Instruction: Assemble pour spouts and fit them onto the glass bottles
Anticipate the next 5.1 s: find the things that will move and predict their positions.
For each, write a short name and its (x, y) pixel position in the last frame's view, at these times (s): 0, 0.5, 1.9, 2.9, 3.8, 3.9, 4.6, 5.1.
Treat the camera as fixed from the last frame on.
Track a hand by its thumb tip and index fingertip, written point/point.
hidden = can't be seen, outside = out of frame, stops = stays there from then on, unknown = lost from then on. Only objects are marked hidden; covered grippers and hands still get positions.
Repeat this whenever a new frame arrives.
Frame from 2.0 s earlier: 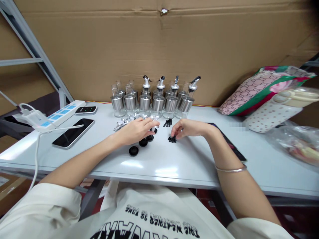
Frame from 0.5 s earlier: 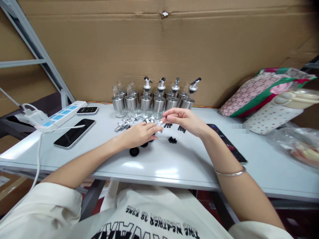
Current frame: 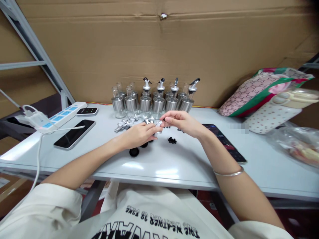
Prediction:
silver pour spout: (159, 125) (159, 126) (159, 125) (164, 118) (158, 119) stops
round black stopper: (150, 138) (150, 138) (150, 138) (150, 139) (153, 123) (152, 123) (154, 122) (156, 122)
left hand: (158, 137)/(160, 131) (157, 137)/(161, 131) (157, 142)/(163, 129) (150, 137)/(150, 138) (148, 124)/(151, 122) (148, 125)/(153, 122) (146, 122)/(155, 122) (150, 126)/(156, 124)
right hand: (163, 119)/(161, 121) (162, 123)/(164, 120) (163, 117)/(158, 124) (169, 104)/(166, 114) (161, 117)/(162, 116) stops

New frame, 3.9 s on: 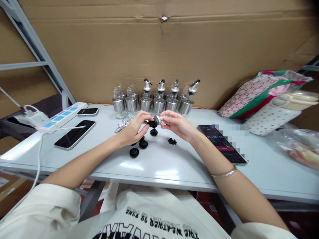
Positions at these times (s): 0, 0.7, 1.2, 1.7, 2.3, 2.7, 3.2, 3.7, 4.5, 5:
left hand: (148, 125)/(153, 122) (147, 123)/(155, 122) (150, 127)/(156, 125) (150, 127)/(154, 128) (153, 131)/(159, 119) (153, 133)/(163, 124) (153, 131)/(161, 124) (153, 128)/(155, 122) (151, 130)/(146, 131) (148, 133)/(144, 135)
right hand: (162, 117)/(162, 117) (162, 116)/(162, 116) (162, 116)/(162, 116) (162, 118)/(162, 118) (162, 120)/(162, 120) (160, 122)/(160, 122) (160, 121)/(160, 122) (155, 122)/(155, 131) (154, 130)/(155, 125) (155, 133)/(153, 128)

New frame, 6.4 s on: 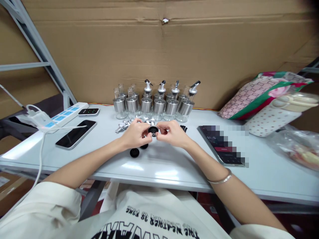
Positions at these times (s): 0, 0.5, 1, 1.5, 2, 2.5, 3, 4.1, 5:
silver pour spout: hidden (154, 119) (153, 122) (154, 125) (155, 125) (152, 121) (155, 123) (156, 123) (158, 125)
black spout lever cap: hidden hidden (171, 125) (171, 125) (173, 124) (169, 113) (157, 119) (158, 119) (159, 122)
left hand: (149, 134)/(145, 136) (153, 130)/(154, 121) (151, 133)/(157, 129) (154, 137)/(158, 132) (154, 136)/(159, 131) (153, 131)/(157, 125) (153, 132)/(158, 128) (153, 131)/(159, 127) (155, 135)/(160, 130)
right hand: (158, 134)/(165, 135) (157, 129)/(154, 128) (168, 119)/(163, 119) (179, 125)/(171, 125) (176, 125)/(174, 127) (171, 116)/(167, 113) (161, 122)/(157, 120) (159, 121)/(160, 121) (161, 129)/(160, 127)

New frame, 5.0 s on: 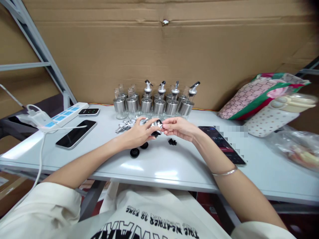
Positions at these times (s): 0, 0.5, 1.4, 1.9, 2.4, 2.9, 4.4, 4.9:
silver pour spout: (159, 125) (156, 120) (157, 123) (157, 126) (160, 128) (163, 132) hidden (199, 109)
round black stopper: (155, 133) (153, 128) (154, 131) (154, 133) (156, 137) (159, 140) hidden (188, 115)
glass bottle with steel sleeve: (132, 106) (132, 106) (132, 106) (132, 106) (132, 106) (132, 106) (131, 102) (161, 148)
left hand: (155, 135)/(160, 130) (153, 131)/(157, 125) (153, 132)/(158, 128) (153, 134)/(159, 130) (154, 138)/(161, 134) (157, 141)/(164, 136) (130, 83)/(129, 80) (175, 131)/(175, 117)
right hand: (161, 129)/(160, 127) (163, 120)/(161, 119) (160, 124)/(158, 124) (161, 125)/(159, 126) (166, 129)/(162, 127) (169, 130)/(159, 131) (181, 103)/(184, 119) (205, 83)/(200, 89)

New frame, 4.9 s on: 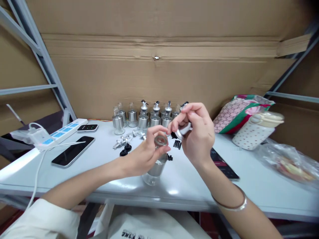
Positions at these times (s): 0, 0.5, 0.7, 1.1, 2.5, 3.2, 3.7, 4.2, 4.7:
silver pour spout: (185, 129) (162, 135) (158, 138) (159, 143) (159, 145) (160, 144) (161, 144) (164, 145) (164, 137)
round black stopper: (177, 135) (161, 142) (157, 144) (158, 149) hidden (161, 149) (161, 148) (164, 149) hidden
glass bottle with steel sleeve: (156, 164) (155, 166) (154, 166) (155, 167) (157, 167) (157, 168) (157, 166) (163, 164) (159, 161)
left hand: (168, 148)/(167, 136) (162, 158)/(157, 134) (124, 157)/(121, 153) (96, 153)/(88, 155) (99, 156)/(92, 155) (98, 155)/(93, 154) (148, 163)/(142, 143) (170, 154)/(151, 129) (169, 174)/(157, 141)
right hand: (187, 110)/(184, 114) (161, 121)/(160, 126) (157, 125)/(155, 130) (156, 130)/(154, 135) (159, 134)/(158, 136) (159, 135)/(158, 135) (156, 134)/(158, 134) (155, 136)/(161, 136) (155, 138)/(160, 129)

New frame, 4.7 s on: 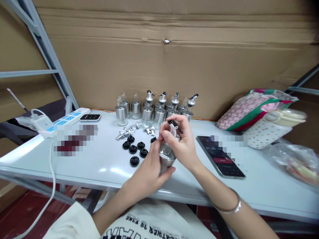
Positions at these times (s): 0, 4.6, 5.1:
black spout lever cap: (172, 123) (134, 88) (134, 88)
glass bottle with steel sleeve: (166, 155) (136, 110) (136, 110)
silver pour spout: hidden (130, 128) (158, 144)
left hand: (174, 167)/(163, 133) (128, 128)/(129, 131) (158, 139)/(150, 144)

